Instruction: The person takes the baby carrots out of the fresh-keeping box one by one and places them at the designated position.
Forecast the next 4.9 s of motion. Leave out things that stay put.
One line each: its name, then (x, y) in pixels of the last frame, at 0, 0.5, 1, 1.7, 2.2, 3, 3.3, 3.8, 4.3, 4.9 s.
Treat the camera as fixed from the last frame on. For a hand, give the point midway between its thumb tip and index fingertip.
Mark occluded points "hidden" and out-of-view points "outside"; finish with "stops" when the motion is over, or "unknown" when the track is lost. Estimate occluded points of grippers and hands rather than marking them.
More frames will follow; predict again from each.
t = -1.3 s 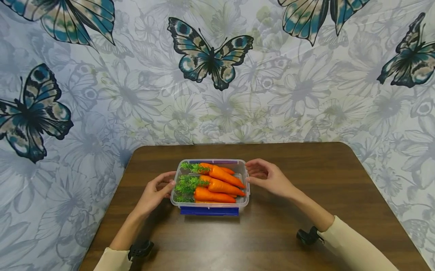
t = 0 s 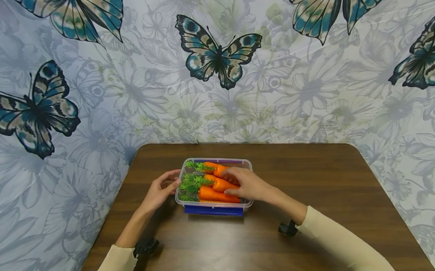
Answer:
orange carrot with green top: (222, 185) (223, 185) (226, 175) (252, 165) (275, 165) (307, 169) (320, 169) (336, 167) (349, 163) (354, 164)
right hand: (216, 184) (216, 185) (219, 175) (246, 157) (269, 156) (302, 159) (315, 160) (331, 158) (345, 155) (349, 157)

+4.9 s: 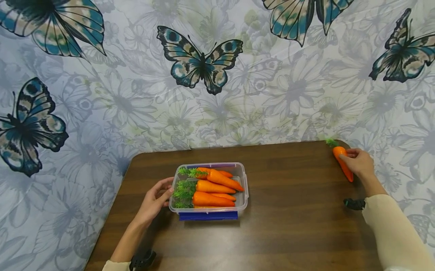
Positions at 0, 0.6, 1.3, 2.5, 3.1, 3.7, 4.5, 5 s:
right hand: (339, 153) (344, 151) (347, 154) (321, 151) (301, 151) (282, 154) (255, 160) (240, 164)

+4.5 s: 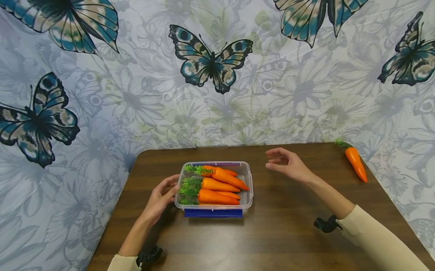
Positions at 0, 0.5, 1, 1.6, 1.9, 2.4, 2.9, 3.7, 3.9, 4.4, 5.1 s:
orange carrot with green top: (227, 178) (227, 178) (227, 178) (227, 178) (227, 178) (225, 176) (225, 176) (227, 171) (229, 169) (235, 167) (253, 163)
right hand: (261, 159) (246, 163) (233, 167) (223, 170) (219, 173) (216, 173) (215, 174) (216, 168) (218, 165) (226, 159) (245, 153)

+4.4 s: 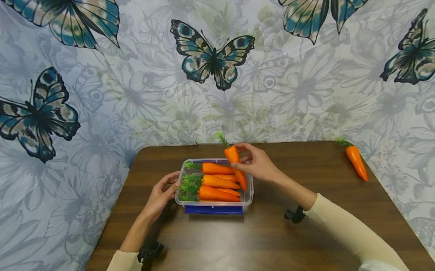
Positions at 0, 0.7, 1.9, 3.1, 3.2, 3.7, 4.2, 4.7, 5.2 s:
orange carrot with green top: (236, 164) (254, 161) (285, 158) (311, 161) (314, 162) (323, 163) (333, 162) (341, 162) (343, 163)
right hand: (227, 156) (245, 151) (278, 148) (304, 151) (306, 151) (317, 153) (328, 153) (336, 153) (338, 156)

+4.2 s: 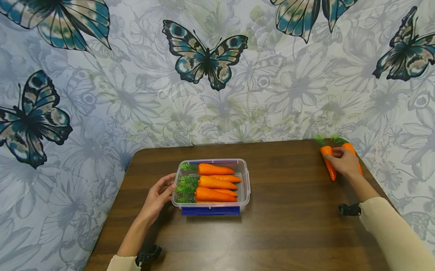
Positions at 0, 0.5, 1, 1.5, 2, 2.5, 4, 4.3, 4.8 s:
orange carrot with green top: (329, 160) (336, 160) stops
right hand: (324, 151) (331, 152) (334, 154) (335, 154) (335, 153) (330, 149) (270, 157) (260, 162) (244, 174)

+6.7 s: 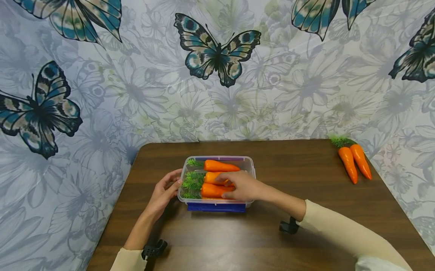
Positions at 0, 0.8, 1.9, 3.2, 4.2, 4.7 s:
orange carrot with green top: (216, 192) (216, 191) (221, 183) (248, 169) (275, 164) (290, 165)
right hand: (213, 188) (208, 190) (215, 183) (241, 163) (269, 158) (284, 158)

